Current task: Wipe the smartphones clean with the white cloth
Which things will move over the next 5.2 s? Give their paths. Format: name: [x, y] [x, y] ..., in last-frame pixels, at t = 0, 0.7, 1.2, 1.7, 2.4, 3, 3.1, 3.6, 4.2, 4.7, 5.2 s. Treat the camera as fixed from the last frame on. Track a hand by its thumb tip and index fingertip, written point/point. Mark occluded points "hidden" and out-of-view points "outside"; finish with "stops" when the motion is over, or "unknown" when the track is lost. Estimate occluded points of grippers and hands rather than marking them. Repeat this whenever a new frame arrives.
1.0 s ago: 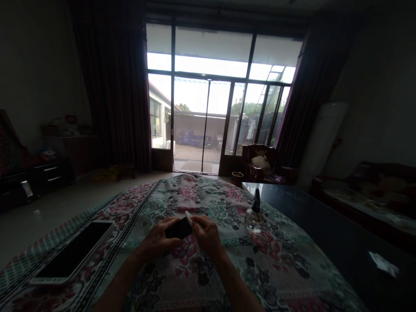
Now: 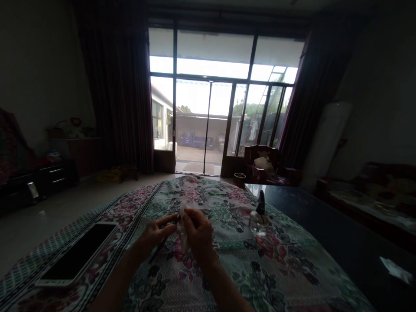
dark smartphone with red back: [168, 234] [174, 224] [174, 227] [171, 229] [173, 238] [173, 232] [176, 233] [170, 232] [186, 235] [178, 246] [176, 245]
white cloth: [183, 232] [181, 235] [180, 238] [188, 233] [183, 232] [180, 240] [185, 233] [184, 232] [209, 231] [201, 244] [187, 264]
left hand: [176, 224]/[179, 213] [179, 225]/[180, 213] [179, 226]/[181, 214] [173, 220]/[179, 213] [180, 223]/[184, 214] [181, 223]/[183, 211] [183, 224]/[185, 212] [176, 221]/[179, 209] [187, 248]/[188, 223] [159, 260]/[165, 231] [162, 267]/[167, 242]
right hand: [186, 215]/[184, 211] [184, 220]/[182, 218] [182, 222]/[180, 220] [193, 215]/[191, 213] [186, 217]/[181, 214] [186, 221]/[181, 218] [190, 217]/[186, 214] [193, 218]/[189, 211] [214, 210]/[211, 204] [201, 223]/[194, 221] [187, 254]/[179, 260]

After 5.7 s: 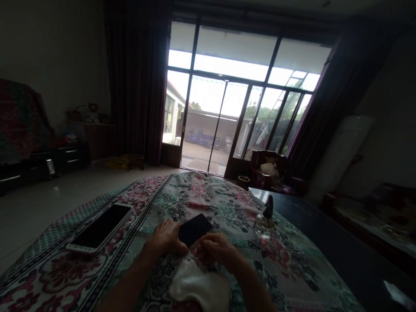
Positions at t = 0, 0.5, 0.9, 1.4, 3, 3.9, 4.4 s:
dark smartphone with red back: [194, 231] [202, 228] [223, 230] [244, 232] [247, 235] stops
white smartphone with black screen: [102, 226] [102, 226] [102, 226] [102, 226] [109, 225] [130, 220] [193, 235]
left hand: [186, 249]/[182, 233] [195, 235]/[194, 239] [220, 240]/[218, 243] [246, 239]/[241, 235] [106, 233]/[94, 221] [120, 237]/[115, 217] [187, 249]/[187, 227]
right hand: [201, 243]/[198, 250] [206, 243]/[207, 234] [231, 247]/[230, 240] [259, 249]/[256, 243] unknown

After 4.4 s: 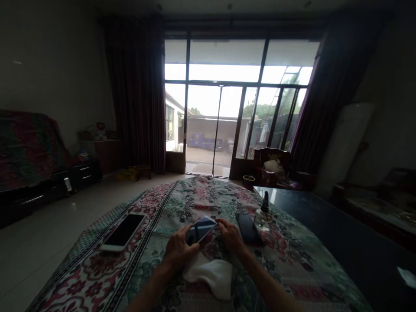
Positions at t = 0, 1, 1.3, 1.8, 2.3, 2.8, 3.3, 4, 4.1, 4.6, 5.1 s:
white cloth: [210, 274] [210, 274] [192, 271] [198, 261] [214, 230] [210, 230] [199, 236] [199, 222] [200, 226] [200, 226] [198, 223]
left hand: [195, 243]/[194, 225] [191, 231]/[190, 226] [190, 232]/[190, 226] [189, 230]/[189, 224] [211, 251]/[197, 226] [199, 250]/[201, 245] [199, 250]/[201, 243] stops
right hand: [219, 223]/[213, 220] [208, 253]/[204, 256] [203, 274]/[194, 267] [208, 261]/[198, 258] [222, 234]/[216, 229] [218, 235]/[211, 230] [202, 235]/[198, 240] [204, 221]/[199, 224] [205, 229]/[199, 230] [205, 230]/[200, 232] [203, 225]/[198, 226]

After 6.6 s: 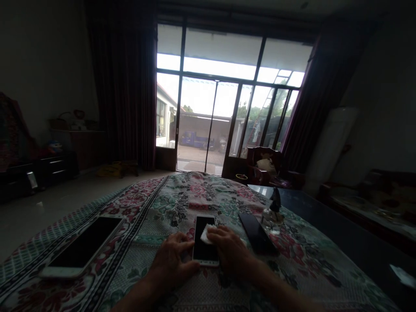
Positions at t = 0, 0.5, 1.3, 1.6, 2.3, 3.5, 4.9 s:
white cloth: [207, 235] [203, 237] [197, 238] [195, 251] [194, 233] [209, 251] [210, 251]
right hand: [215, 243]/[203, 242] [213, 245]/[203, 250] [204, 248]/[195, 249] [203, 260]/[196, 263] [203, 240]/[193, 243] [220, 259]/[209, 270] [220, 262]/[211, 270]

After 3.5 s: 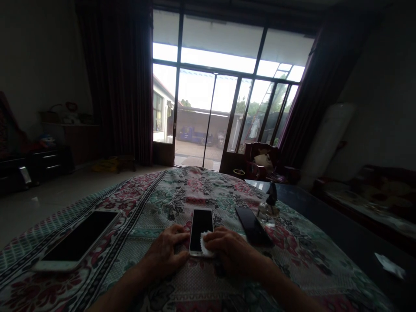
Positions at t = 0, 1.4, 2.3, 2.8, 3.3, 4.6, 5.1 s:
white cloth: [206, 244] [207, 243] [199, 224] [198, 224] hidden [197, 248] [204, 240]
right hand: [216, 251]/[206, 261] [216, 254]/[207, 261] [205, 233]/[197, 237] [206, 233]/[197, 238] unknown

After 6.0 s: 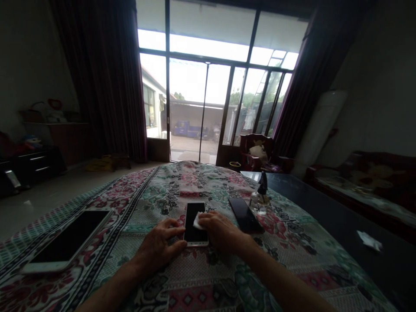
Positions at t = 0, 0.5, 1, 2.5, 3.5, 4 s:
white cloth: [198, 221] [196, 221] [201, 215] [195, 207] [201, 205] [195, 215]
right hand: [206, 231]/[198, 234] [203, 226]/[196, 229] [208, 222]/[198, 224] [203, 212]/[192, 211] [208, 212]/[197, 210] [203, 224]/[190, 225]

